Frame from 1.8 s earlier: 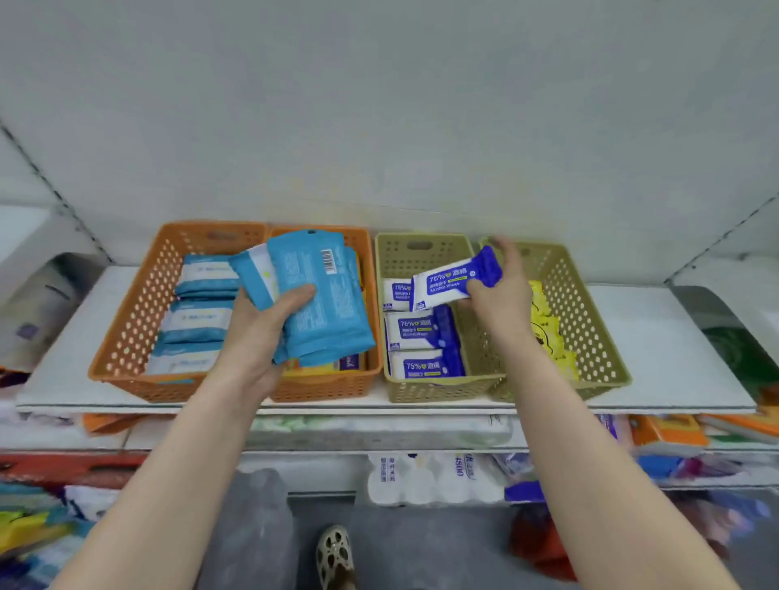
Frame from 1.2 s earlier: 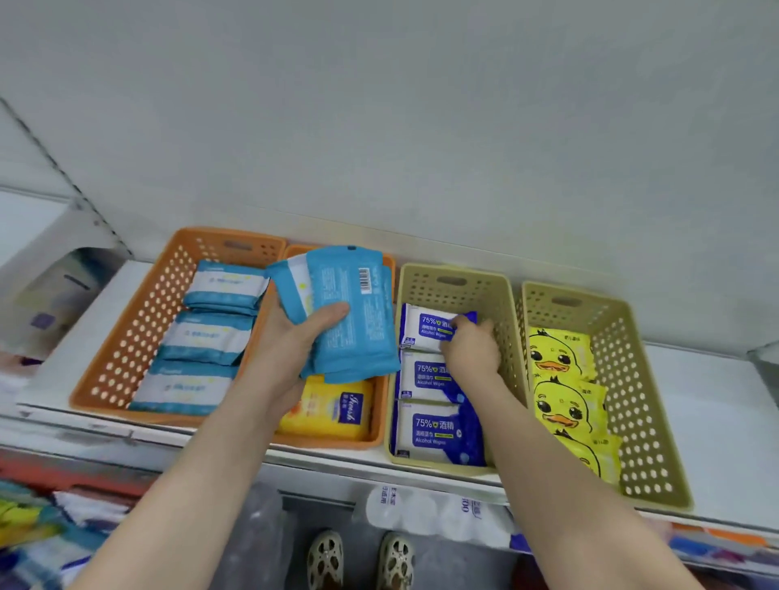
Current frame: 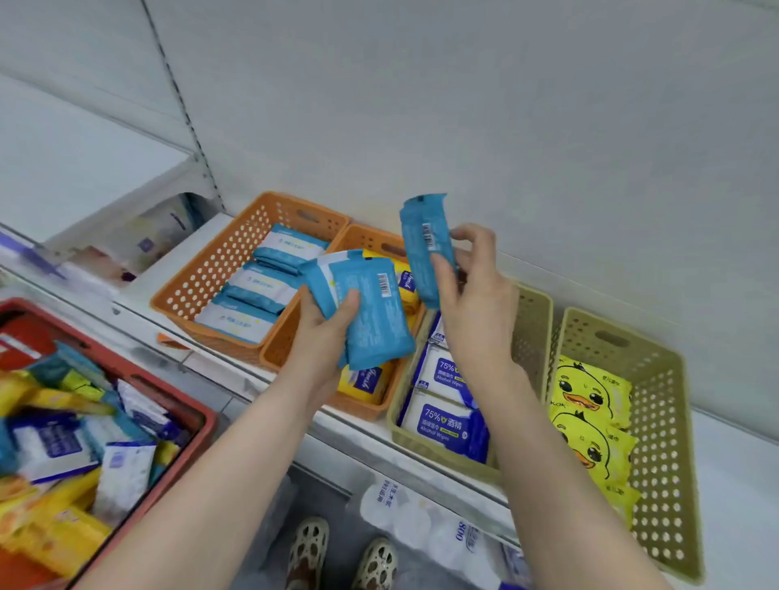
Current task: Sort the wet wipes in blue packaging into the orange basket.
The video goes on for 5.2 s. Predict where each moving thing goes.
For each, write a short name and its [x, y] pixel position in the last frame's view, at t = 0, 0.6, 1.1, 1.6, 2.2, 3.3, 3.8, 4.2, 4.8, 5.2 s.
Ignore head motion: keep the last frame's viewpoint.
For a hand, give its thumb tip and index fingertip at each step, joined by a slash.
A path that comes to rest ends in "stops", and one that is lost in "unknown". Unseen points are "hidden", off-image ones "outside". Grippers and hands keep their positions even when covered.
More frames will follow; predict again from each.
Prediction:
light blue wet wipes pack: [428, 248] [136, 286] [178, 243] [200, 260] [147, 252] stops
light blue wet wipes pack: [372, 311] [203, 338] [91, 270] [136, 253] [123, 252] [134, 259] [220, 257] [223, 315] [185, 306] [185, 306]
light blue wet wipes pack: hidden hidden hidden hidden hidden [71, 206] [80, 239] [76, 246] [101, 245] [129, 244]
light blue wet wipes pack: [324, 277] [172, 277] [55, 237] [105, 219] [98, 214] hidden [157, 238] [158, 253] [104, 218] [126, 212]
left hand: [356, 290]/[343, 275] [192, 290]/[203, 270] [72, 248]/[89, 237] [117, 233]/[138, 225] [111, 231]/[133, 221] [131, 240]/[146, 227] [118, 237]/[129, 227] [113, 243]/[124, 233] [125, 244]/[136, 221] [137, 229]/[144, 222]
right hand: [437, 255]/[451, 242] [234, 300]/[251, 269] [283, 258]/[305, 231] [256, 292]/[281, 277] [245, 252]/[250, 247] [145, 259]/[159, 247] [257, 260]/[269, 211] [244, 325]/[257, 310] [181, 231]/[187, 238] [196, 232]/[209, 227]

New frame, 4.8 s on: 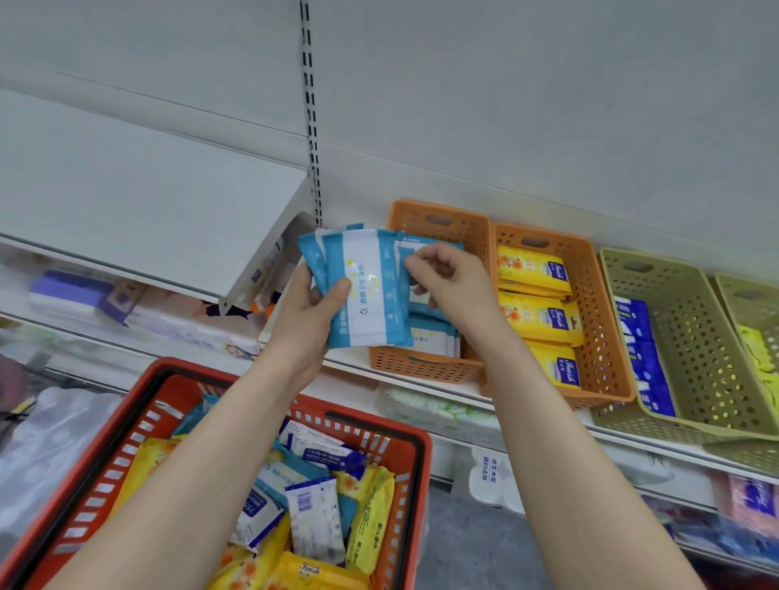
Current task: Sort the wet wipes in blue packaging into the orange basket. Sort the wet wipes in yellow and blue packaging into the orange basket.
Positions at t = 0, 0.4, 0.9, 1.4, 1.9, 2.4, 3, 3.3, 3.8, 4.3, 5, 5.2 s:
light blue wet wipes pack: [365, 290] [403, 286] [424, 243] [418, 245] [421, 249] stops
light blue wet wipes pack: hidden [363, 266] [365, 281] [373, 276] [396, 306] [416, 291] stops
light blue wet wipes pack: [314, 258] [344, 248] [325, 233] [328, 232] [363, 253] [337, 275] [359, 286] [414, 299] [435, 305] [435, 336] [410, 334] [410, 334]
left hand: [347, 283]/[339, 256] [360, 265]/[362, 256] [336, 255]/[340, 240] [341, 256]/[344, 234] [368, 275]/[365, 255] [327, 279]/[328, 257] [348, 285]/[351, 268] [380, 297]/[384, 275] [392, 307]/[394, 271] [431, 329]/[420, 332] [369, 358]/[378, 333] [262, 457]/[270, 420]
right hand: [409, 260]/[409, 266] [422, 259]/[426, 251] [425, 249]/[448, 237] [428, 251]/[447, 239] [411, 261]/[413, 250] [450, 296]/[445, 276] [410, 242]/[412, 229] [443, 274]/[437, 266] [465, 294]/[451, 275] [446, 313]/[425, 284] [438, 343]/[428, 315] [361, 462]/[357, 431]

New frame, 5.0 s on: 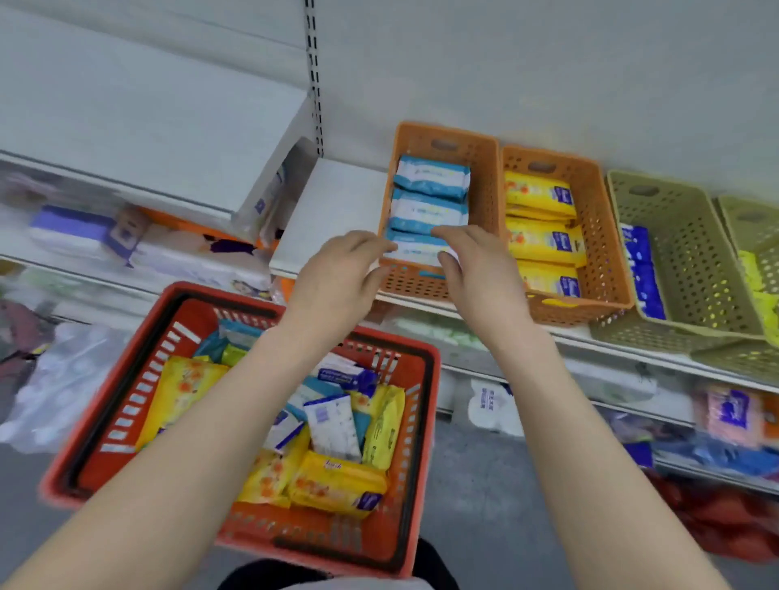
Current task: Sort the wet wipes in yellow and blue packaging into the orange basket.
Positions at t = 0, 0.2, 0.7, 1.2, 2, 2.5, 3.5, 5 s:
yellow and blue wet wipes pack: [337, 484] [337, 484] [325, 461] [336, 419] [262, 410] [213, 427] [232, 431] [238, 419]
yellow and blue wet wipes pack: hidden hidden [204, 388] [204, 388] hidden hidden [209, 377] [221, 364]
yellow and blue wet wipes pack: [180, 397] [180, 397] [180, 397] [180, 397] [219, 416] [167, 429] [213, 354] [213, 337]
blue and white alcohol wipes pack: hidden [315, 376] [315, 376] [315, 376] [315, 376] [315, 376] hidden [299, 373]
left hand: [383, 267]/[390, 244] [283, 366]/[287, 334] [223, 463]/[237, 431] [233, 401]/[245, 353] [190, 354]/[203, 343] [192, 413]/[173, 396] [231, 364]/[209, 350] [232, 347]/[206, 332]
right hand: [448, 254]/[438, 228] [376, 366]/[372, 340] [309, 465]/[326, 430] [329, 404]/[339, 388] [250, 387]/[257, 374] [253, 408]/[237, 386] [260, 406]/[242, 386] [351, 347]/[348, 373]

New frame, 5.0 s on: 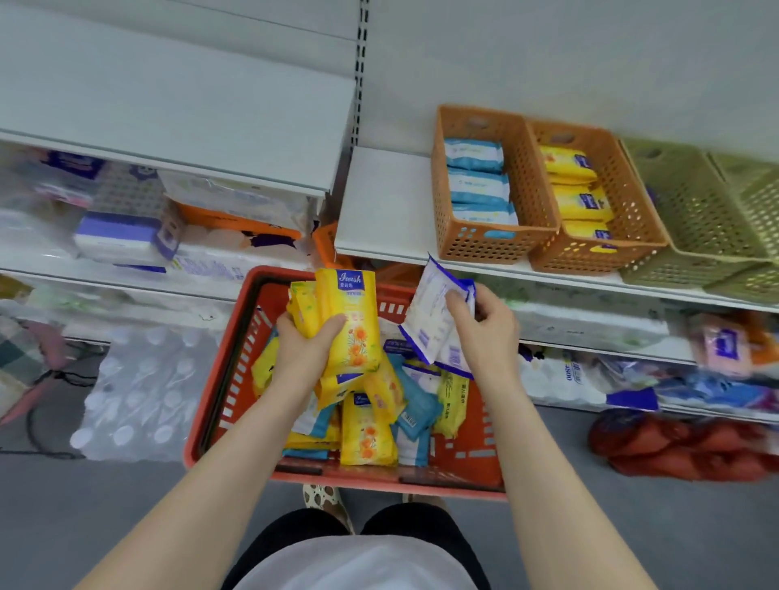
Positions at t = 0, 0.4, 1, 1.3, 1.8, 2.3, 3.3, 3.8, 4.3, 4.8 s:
yellow and blue wet wipes pack: [341, 381] [382, 369] hidden hidden hidden [643, 202] [692, 196] [659, 193] [667, 202] [673, 200]
yellow and blue wet wipes pack: [349, 319] [377, 307] [474, 259] [596, 223] [700, 163] [643, 96] [695, 97] [637, 134] [646, 144] [654, 141]
yellow and blue wet wipes pack: [304, 310] [345, 292] hidden hidden hidden hidden hidden [609, 127] [619, 138] [627, 132]
blue and white alcohol wipes pack: [433, 311] [410, 317] [556, 315] [764, 302] outside [693, 203] [669, 217] stops
blue and white alcohol wipes pack: [456, 347] [388, 292] [469, 309] [607, 284] [708, 219] [652, 143] [718, 139] [713, 187] [666, 250] [656, 258]
left hand: [344, 308]/[301, 304] [373, 286]/[354, 290] [492, 304]/[452, 287] [628, 280]/[563, 259] [730, 213]/[656, 201] [659, 132]/[618, 133] [747, 108]/[643, 131] [668, 131]/[627, 131] [684, 140]/[625, 145] [685, 141]/[636, 140]
right hand: [455, 294]/[458, 315] [407, 292]/[408, 265] [546, 303]/[546, 296] [713, 290]/[708, 271] outside [693, 210]/[684, 183] [721, 133]/[728, 122] [711, 169]/[715, 157] [683, 255]/[678, 235] [660, 271]/[638, 239]

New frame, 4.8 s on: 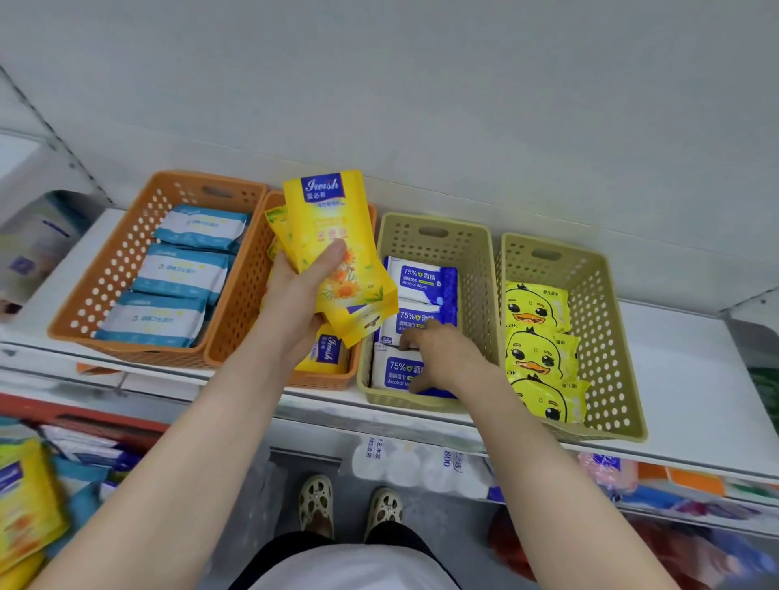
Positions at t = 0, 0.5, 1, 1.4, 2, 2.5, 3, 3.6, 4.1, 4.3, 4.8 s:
yellow and blue wet wipes pack: [362, 316] [371, 343] [135, 293] [10, 322] [104, 282] [152, 264] [157, 258] [166, 266] [222, 244] [230, 243] [282, 337]
yellow and blue wet wipes pack: [335, 238] [354, 268] [333, 246] [212, 279] [302, 263] [294, 228] [295, 242] [291, 279] [296, 281] [298, 281] [303, 283]
yellow and blue wet wipes pack: [280, 229] [290, 247] hidden hidden hidden hidden hidden hidden [177, 252] [193, 249] [129, 263]
left hand: [345, 246]/[325, 233] [325, 248]/[322, 246] [94, 277]/[96, 270] outside [60, 246]/[89, 248] [123, 231]/[138, 222] [128, 223]/[143, 215] [142, 238]/[152, 227] [203, 250]/[200, 220] [201, 229]/[212, 220] [71, 234]/[84, 226]
right hand: [412, 388]/[403, 341] [354, 260]/[361, 254] [344, 251]/[351, 222] [225, 272]/[248, 257] [309, 258]/[351, 233] [313, 252]/[322, 210] [302, 276]/[314, 220] [320, 298]/[298, 265] [217, 249]/[240, 227] [206, 292]/[245, 203] [304, 361]/[280, 310]

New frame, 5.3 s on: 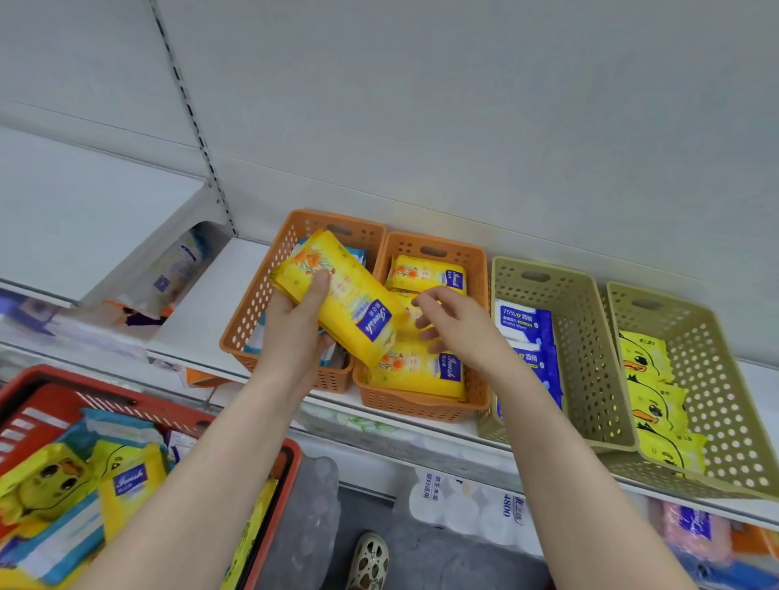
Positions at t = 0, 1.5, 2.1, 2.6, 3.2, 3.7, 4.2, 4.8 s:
yellow and blue wet wipes pack: [341, 297] [427, 266] [421, 270] stops
yellow and blue wet wipes pack: [131, 489] [131, 489] [131, 489] [127, 504] [189, 496] [99, 498] [8, 527] [24, 521]
yellow and blue wet wipes pack: hidden hidden outside outside outside [44, 523] outside outside
yellow wet wipes pack: hidden hidden hidden hidden hidden hidden [123, 513] [101, 500]
left hand: [325, 274]/[323, 265] [421, 291]/[425, 260] [117, 457]/[130, 421] [108, 533]/[121, 487] [143, 585]/[119, 500] [50, 493]/[77, 480] [9, 511]/[2, 482] [35, 499]/[21, 474]
right hand: [416, 300]/[412, 303] [445, 285]/[445, 261] [231, 448]/[227, 428] [123, 528]/[178, 493] [207, 503]/[236, 492] [118, 491]/[131, 486] [133, 498]/[167, 481] [84, 465]/[126, 448]

